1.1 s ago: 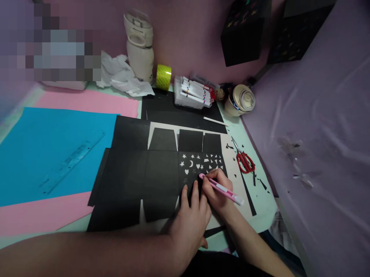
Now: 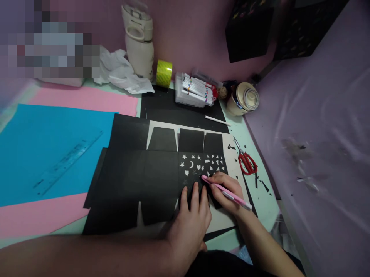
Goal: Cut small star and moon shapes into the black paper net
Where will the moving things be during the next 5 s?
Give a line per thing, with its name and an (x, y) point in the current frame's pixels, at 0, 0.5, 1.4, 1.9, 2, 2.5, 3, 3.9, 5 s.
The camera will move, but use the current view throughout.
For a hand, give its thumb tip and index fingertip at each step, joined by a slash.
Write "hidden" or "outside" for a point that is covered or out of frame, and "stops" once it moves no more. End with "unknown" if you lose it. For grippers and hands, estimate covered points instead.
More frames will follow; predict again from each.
pink pen-style craft knife: (226, 192) (227, 186) (226, 184) (226, 184) (224, 184) (224, 189) (223, 188) (222, 189) (239, 170)
left hand: (209, 246)/(211, 202) (208, 246)/(210, 202) (209, 246)/(210, 202) (208, 245)/(210, 202) (208, 245)/(209, 202) (206, 209)/(205, 195) (203, 204)/(203, 191) (203, 206)/(203, 193) (210, 246)/(209, 203)
right hand: (213, 185)/(207, 183) (213, 184)/(208, 178) (212, 185)/(205, 179) (211, 185)/(205, 179) (211, 184)/(204, 179) (210, 189)/(203, 182) (210, 189)/(204, 181) (210, 190)/(205, 182) (218, 170)/(219, 169)

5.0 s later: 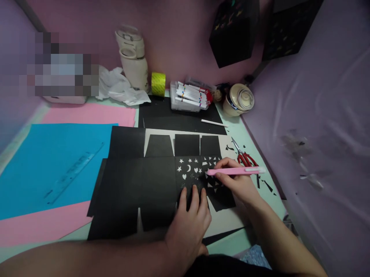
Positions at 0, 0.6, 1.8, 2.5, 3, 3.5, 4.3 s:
pink pen-style craft knife: (235, 171) (223, 177) (218, 166) (218, 166) (221, 166) (226, 173) (223, 182)
right hand: (215, 172)/(215, 171) (206, 178)/(208, 179) (201, 175)/(204, 175) (201, 173)/(205, 174) (204, 171)/(207, 171) (208, 171)/(209, 172) (203, 176)/(206, 179)

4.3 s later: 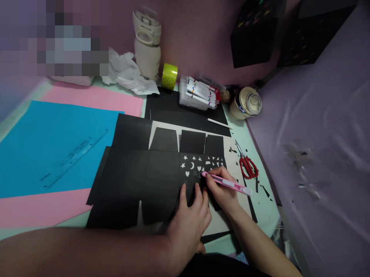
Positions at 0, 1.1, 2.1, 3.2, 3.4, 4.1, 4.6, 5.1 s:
pink pen-style craft knife: (226, 182) (222, 191) (222, 191) (224, 191) (224, 191) (222, 189) (224, 190) (233, 167)
right hand: (207, 174)/(209, 178) (203, 177)/(205, 179) (204, 178)/(207, 182) (205, 177)/(206, 181) (205, 177)/(206, 181) (204, 176)/(206, 180) (204, 178)/(207, 182) (213, 166)/(213, 164)

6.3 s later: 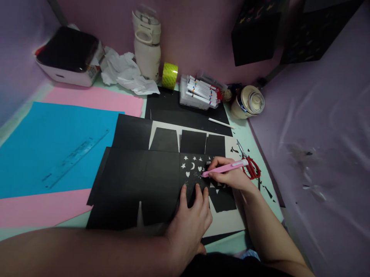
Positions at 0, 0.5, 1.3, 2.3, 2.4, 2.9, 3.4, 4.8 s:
pink pen-style craft knife: (225, 168) (224, 167) (227, 174) (226, 189) stops
right hand: (209, 174)/(211, 174) (208, 173)/(213, 172) (207, 173)/(205, 173) (206, 177)/(210, 184) stops

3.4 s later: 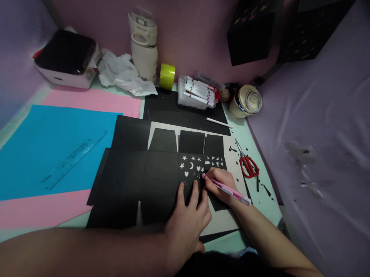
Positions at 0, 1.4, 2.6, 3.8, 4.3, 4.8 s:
pink pen-style craft knife: (226, 189) (225, 188) (229, 180) (229, 179) stops
right hand: (205, 177)/(207, 183) (204, 176)/(207, 182) (211, 175)/(211, 178) (210, 176)/(211, 174) (211, 180)/(207, 176) (210, 179)/(206, 176)

